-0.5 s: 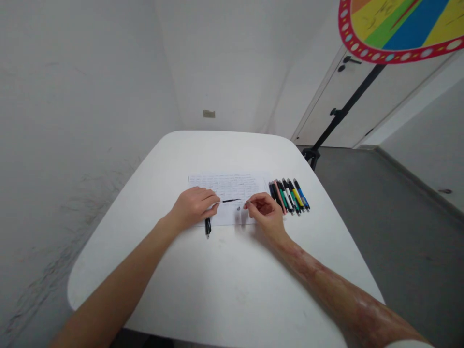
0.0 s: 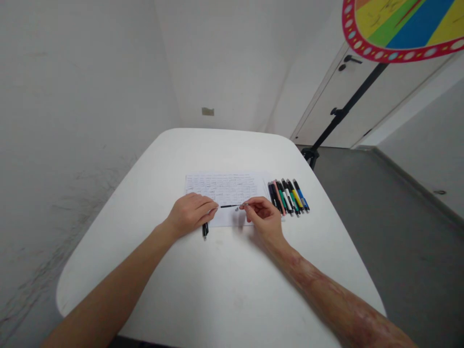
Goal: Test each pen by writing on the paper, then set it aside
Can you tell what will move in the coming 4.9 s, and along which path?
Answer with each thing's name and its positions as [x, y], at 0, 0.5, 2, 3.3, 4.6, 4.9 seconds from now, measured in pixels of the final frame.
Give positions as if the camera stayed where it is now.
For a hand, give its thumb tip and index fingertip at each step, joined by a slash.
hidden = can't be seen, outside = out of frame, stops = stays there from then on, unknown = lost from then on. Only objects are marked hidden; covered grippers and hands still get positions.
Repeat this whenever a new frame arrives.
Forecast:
black click pen: [205, 230] [205, 230] [210, 214] [214, 207] [220, 213] [220, 214]
thin ink refill: [225, 206] [231, 211] [257, 199] [263, 198] hidden hidden
left hand: [215, 208]/[217, 208] [221, 213]/[224, 213] [214, 213]/[210, 215] [214, 208]/[212, 207] [221, 215]/[220, 214] [222, 216]/[220, 214]
right hand: [243, 206]/[246, 205] [235, 212]/[235, 209] [255, 199]/[256, 200] [260, 201]/[259, 199] [244, 211]/[242, 211] [240, 212]/[237, 208]

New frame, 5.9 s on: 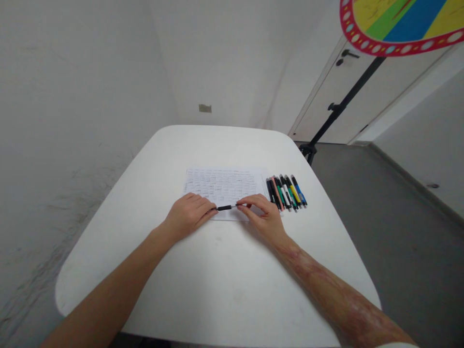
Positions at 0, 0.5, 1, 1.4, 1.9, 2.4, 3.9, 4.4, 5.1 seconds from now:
black click pen: [216, 209] [218, 209] [221, 211] [223, 212] [224, 213] [225, 213] [252, 189] [252, 181] [247, 184]
left hand: [217, 211]/[215, 209] [219, 212]/[216, 210] [222, 213]/[220, 211] [223, 214]/[220, 212] [225, 216]/[222, 214] [224, 216]/[222, 213] [198, 218]/[201, 190] [204, 211]/[207, 193] [198, 214]/[202, 191]
right hand: [239, 207]/[237, 205] [236, 210]/[234, 207] [237, 206]/[239, 215] [239, 207]/[244, 220] [240, 208]/[246, 220] [240, 209]/[248, 221] [252, 197]/[249, 184] [270, 158]/[260, 184] [259, 166]/[255, 186]

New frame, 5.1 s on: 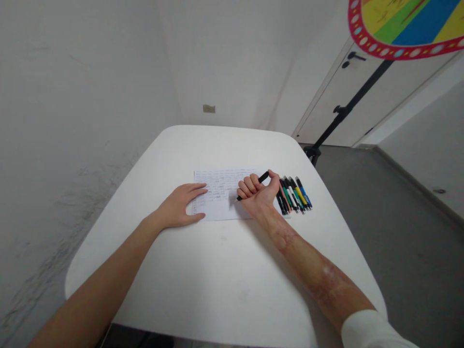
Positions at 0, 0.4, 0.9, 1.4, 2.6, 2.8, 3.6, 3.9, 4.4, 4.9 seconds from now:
black click pen: [254, 186] [252, 186] [252, 185] [247, 186] [226, 200] stops
right hand: [266, 168]/[262, 188] [267, 167]/[261, 188] [266, 167]/[261, 188] [243, 168]/[249, 185] [213, 199]/[217, 204] [214, 199]/[218, 204] [215, 199]/[220, 203] stops

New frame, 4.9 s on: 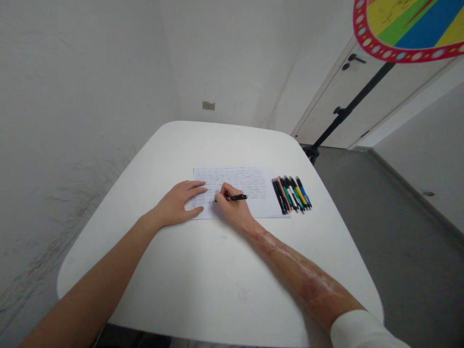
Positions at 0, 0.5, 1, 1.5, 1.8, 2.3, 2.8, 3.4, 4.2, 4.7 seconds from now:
black click pen: [231, 198] [232, 197] [251, 194] [304, 183] [316, 188] [312, 191] [313, 191] [317, 195] stops
left hand: [202, 208]/[208, 191] [203, 209]/[208, 192] [202, 210]/[206, 193] [209, 219]/[217, 201] [208, 218]/[217, 201] [207, 218]/[219, 201] [208, 217]/[217, 201] [220, 215]/[216, 193] [233, 236]/[228, 199] [233, 236]/[229, 200]
right hand: [218, 196]/[224, 201] [218, 194]/[221, 197] [246, 206]/[239, 183] [298, 198]/[300, 171] [311, 192]/[305, 179] [303, 192]/[302, 182] [301, 193]/[302, 183] [274, 205]/[273, 188] [244, 232]/[247, 198] [244, 232]/[248, 197]

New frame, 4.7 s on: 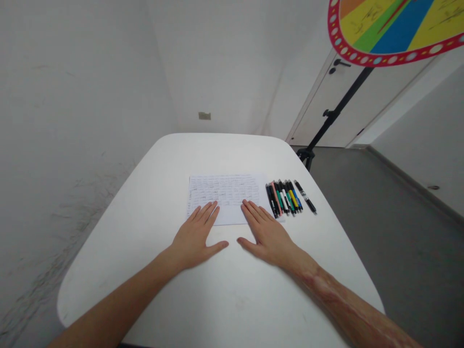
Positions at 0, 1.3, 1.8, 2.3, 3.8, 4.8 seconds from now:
bunch of assorted pens: [284, 198] [285, 197] [290, 198] [292, 199] [165, 203] [165, 202]
left hand: [228, 243]/[222, 207] [225, 239]/[219, 208] [223, 239]/[218, 209] [225, 241]/[219, 209] [164, 202]/[168, 188] [166, 204]/[170, 186]
right hand: [239, 238]/[240, 203] [271, 200]/[291, 183] [276, 204]/[287, 187] [285, 199]/[286, 191] [168, 212]/[166, 189] [160, 227]/[163, 199]

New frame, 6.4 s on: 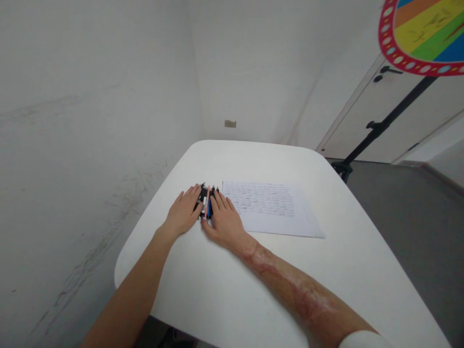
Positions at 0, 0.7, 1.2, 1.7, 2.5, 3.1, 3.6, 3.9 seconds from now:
left hand: [200, 203]/[201, 187] [205, 203]/[206, 188] [204, 202]/[204, 187] [200, 201]/[202, 187] [205, 200]/[206, 187] [206, 201]/[204, 185] [236, 221]/[235, 197] [251, 235]/[248, 211]
right hand: [204, 219]/[208, 196] [205, 216]/[207, 198] [203, 220]/[205, 199] [204, 221]/[202, 202] [201, 221]/[202, 198] [209, 222]/[212, 196] [277, 223]/[281, 201] [288, 230]/[295, 210]

